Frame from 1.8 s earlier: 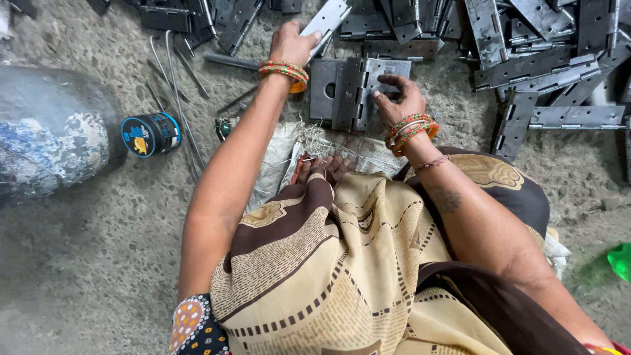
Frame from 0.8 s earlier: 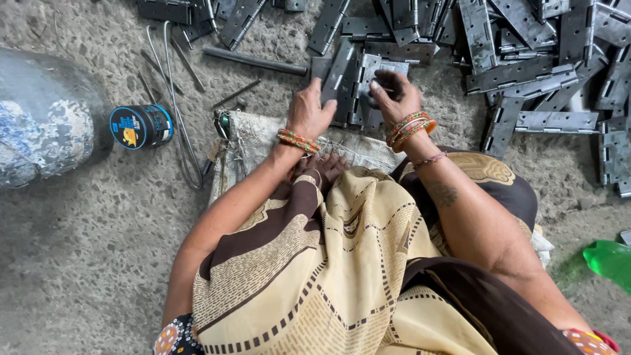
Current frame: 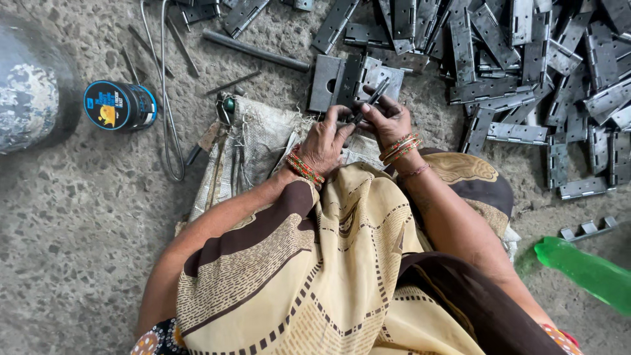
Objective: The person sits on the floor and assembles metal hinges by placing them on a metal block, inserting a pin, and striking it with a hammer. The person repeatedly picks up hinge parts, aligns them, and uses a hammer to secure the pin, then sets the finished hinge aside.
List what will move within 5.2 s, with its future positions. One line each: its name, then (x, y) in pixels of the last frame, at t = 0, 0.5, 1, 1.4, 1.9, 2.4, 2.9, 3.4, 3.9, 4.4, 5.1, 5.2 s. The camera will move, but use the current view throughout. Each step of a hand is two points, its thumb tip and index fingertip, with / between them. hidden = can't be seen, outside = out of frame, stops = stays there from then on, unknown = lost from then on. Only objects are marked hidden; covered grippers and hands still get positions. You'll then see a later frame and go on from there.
steel butt hinge: (370, 102) (363, 113) (363, 113) (326, 57) outside (322, 6) (310, 44) (331, 66) (363, 88) hidden hidden hidden
stack of steel hinges: (367, 79) (367, 79) (367, 79) (367, 79) (367, 79) (367, 79) (367, 79) (367, 79) (390, 90) (415, 88) (406, 83) (399, 81)
left hand: (350, 125)/(346, 111) (345, 125)/(344, 105) (341, 129)/(341, 117) (315, 72)/(320, 70) (304, 32)/(302, 23) (306, 20)/(312, 25) (298, 65)/(294, 73) (318, 90)/(314, 80) (357, 106)/(345, 78) (362, 106)/(371, 93) (369, 103)/(363, 79) (366, 102)/(361, 82)
right hand: (366, 106)/(366, 89) (369, 114)/(365, 103) (375, 113)/(369, 112) (360, 102)/(374, 74) (340, 118)/(344, 81) (341, 119)/(343, 82) (341, 119)/(343, 82) (394, 84)/(403, 81) (395, 82)/(396, 85) (387, 84)/(415, 93) (384, 85)/(402, 82) (380, 82)/(393, 76)

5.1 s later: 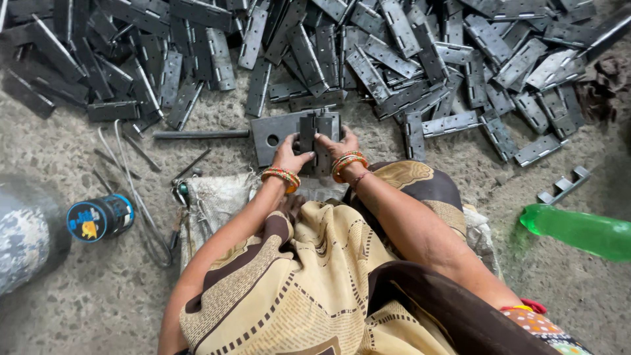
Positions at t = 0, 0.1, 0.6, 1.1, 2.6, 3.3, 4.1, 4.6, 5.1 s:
stack of steel hinges: (319, 136) (312, 137) (281, 153) (282, 149) (316, 137) (316, 138) (317, 139) (315, 138) (315, 134)
thick steel striking rod: (202, 134) (202, 134) (202, 134) (193, 147) outside (10, 125) outside (276, 94) (285, 132)
left hand: (313, 155)/(302, 137) (309, 155)/(301, 141) (282, 156)/(275, 141) (256, 153)/(247, 140) outside (165, 170)/(164, 135) (188, 184)/(195, 156) (260, 150)/(258, 150) (273, 164)/(263, 166)
right hand: (318, 137)/(334, 129) (313, 137)/(324, 128) (285, 164)/(292, 137) (288, 157)/(289, 138) (290, 150)/(291, 133) (289, 151)/(289, 136) (288, 151)/(289, 135) stops

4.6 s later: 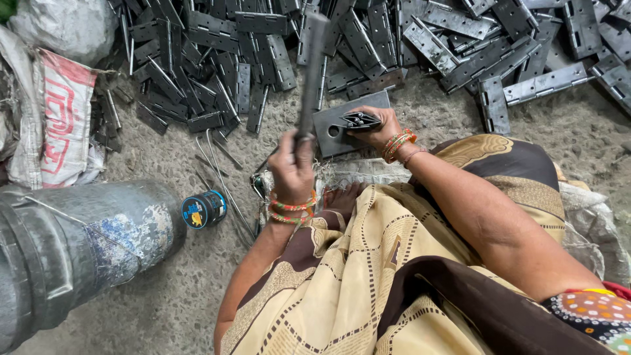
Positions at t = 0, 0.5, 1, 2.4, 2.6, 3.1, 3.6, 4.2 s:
stack of steel hinges: (361, 121) (360, 118) (360, 119) (365, 119) (362, 123) (364, 124) (374, 124) (376, 120)
thick steel striking rod: (311, 87) (339, 117) (314, 131) (352, 120) (337, 121) (353, 124) (292, 118) (305, 124)
left hand: (305, 144)/(307, 143) (332, 151)/(324, 154) (320, 164)/(318, 158) (332, 153)/(326, 155) (326, 152)/(319, 156) (342, 156)/(333, 160) (293, 138)/(286, 143) (341, 141)/(319, 127)
right hand: (350, 134)/(350, 118) (350, 131)/(349, 113) (352, 129)/(350, 114) (354, 130)/(354, 116) (352, 131)/(349, 117) (354, 132)/(353, 118) (366, 135)/(367, 120) (373, 116)/(374, 103)

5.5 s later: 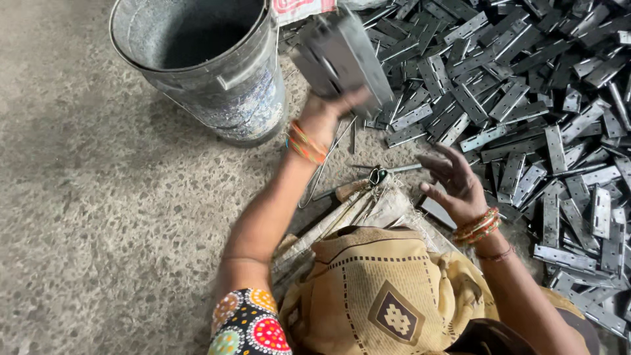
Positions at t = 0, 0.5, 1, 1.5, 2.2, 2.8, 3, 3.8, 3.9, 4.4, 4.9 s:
steel butt hinge: (455, 130) (455, 130) (455, 130) (455, 130) (455, 130) (455, 130) (455, 130) (465, 117) (453, 119) (457, 137) (478, 161)
left hand: (358, 100)/(352, 76) (308, 95)/(302, 87) (291, 136)/(296, 135) (248, 159)/(254, 159) (373, 106)/(378, 105) (447, 151)/(445, 143) (465, 144)/(463, 129) (454, 129)/(450, 115) (441, 136)/(436, 123) (444, 141)/(439, 141) (458, 175)/(456, 167)
right hand: (426, 189)/(440, 150) (416, 240)/(414, 220) (408, 246)/(400, 232) (389, 233)/(390, 224) (394, 215)/(395, 209) (511, 212)/(510, 207) (510, 204)/(509, 199) (508, 196)/(508, 191) (506, 197)/(506, 192) (491, 215)/(490, 212) (482, 221)/(481, 217)

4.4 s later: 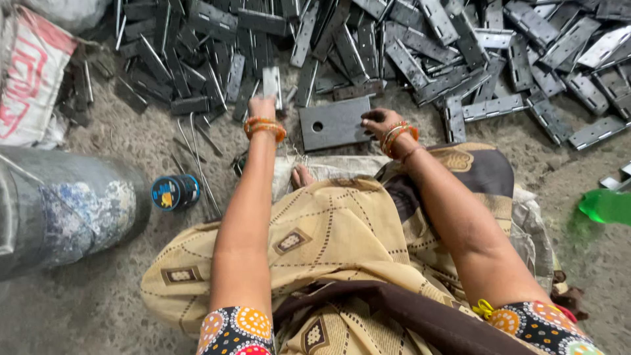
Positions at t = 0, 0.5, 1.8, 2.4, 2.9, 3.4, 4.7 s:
steel butt hinge: (272, 87) (303, 100) (342, 139) (356, 138) (343, 125) (342, 131) (342, 131)
steel butt hinge: (245, 99) (245, 99) (245, 99) (245, 99) (246, 103) (263, 114) (343, 123)
left hand: (273, 92)/(271, 94) (306, 117)/(299, 112) (333, 136)/(337, 136) (284, 123)/(277, 122) (239, 117)/(232, 112) (269, 112)/(269, 119) (340, 143)/(335, 139)
right hand: (364, 120)/(362, 115) (363, 130)/(361, 125) (357, 139)/(356, 134) (364, 134)/(366, 128) (360, 132)/(365, 120) (362, 128)/(365, 120) (348, 123)/(346, 123)

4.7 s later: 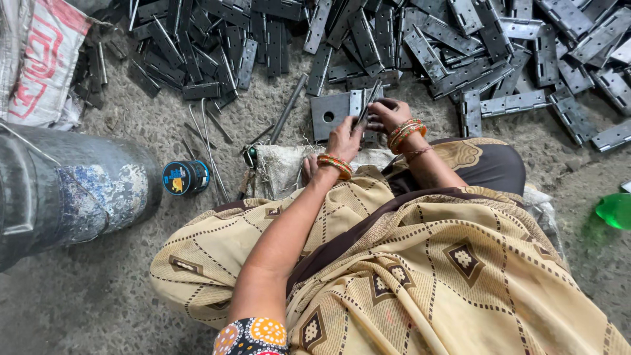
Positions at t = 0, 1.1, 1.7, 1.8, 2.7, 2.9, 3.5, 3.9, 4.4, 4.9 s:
steel butt hinge: (368, 104) (342, 91) (330, 111) (331, 113) (367, 116) (363, 124) stops
steel butt hinge: (318, 69) (318, 69) (318, 69) (318, 69) (318, 69) (318, 69) (318, 71) (289, 35) (322, 108) (365, 104)
left hand: (363, 124)/(358, 121) (335, 101)/(336, 100) (325, 123)/(325, 129) (325, 123)/(325, 130) (359, 123)/(351, 118) (332, 100)/(324, 96) (313, 93)/(306, 87) (286, 47)/(291, 48) (322, 129)/(316, 125) (358, 132)/(350, 125)
right hand: (372, 104)/(370, 104) (383, 102)/(379, 97) (381, 110)/(382, 102) (380, 113)/(381, 104) (382, 112)/(388, 100) (382, 104)/(388, 89) (380, 104)/(382, 89) (379, 108)/(379, 95) (372, 112)/(370, 100) (360, 101)/(361, 104)

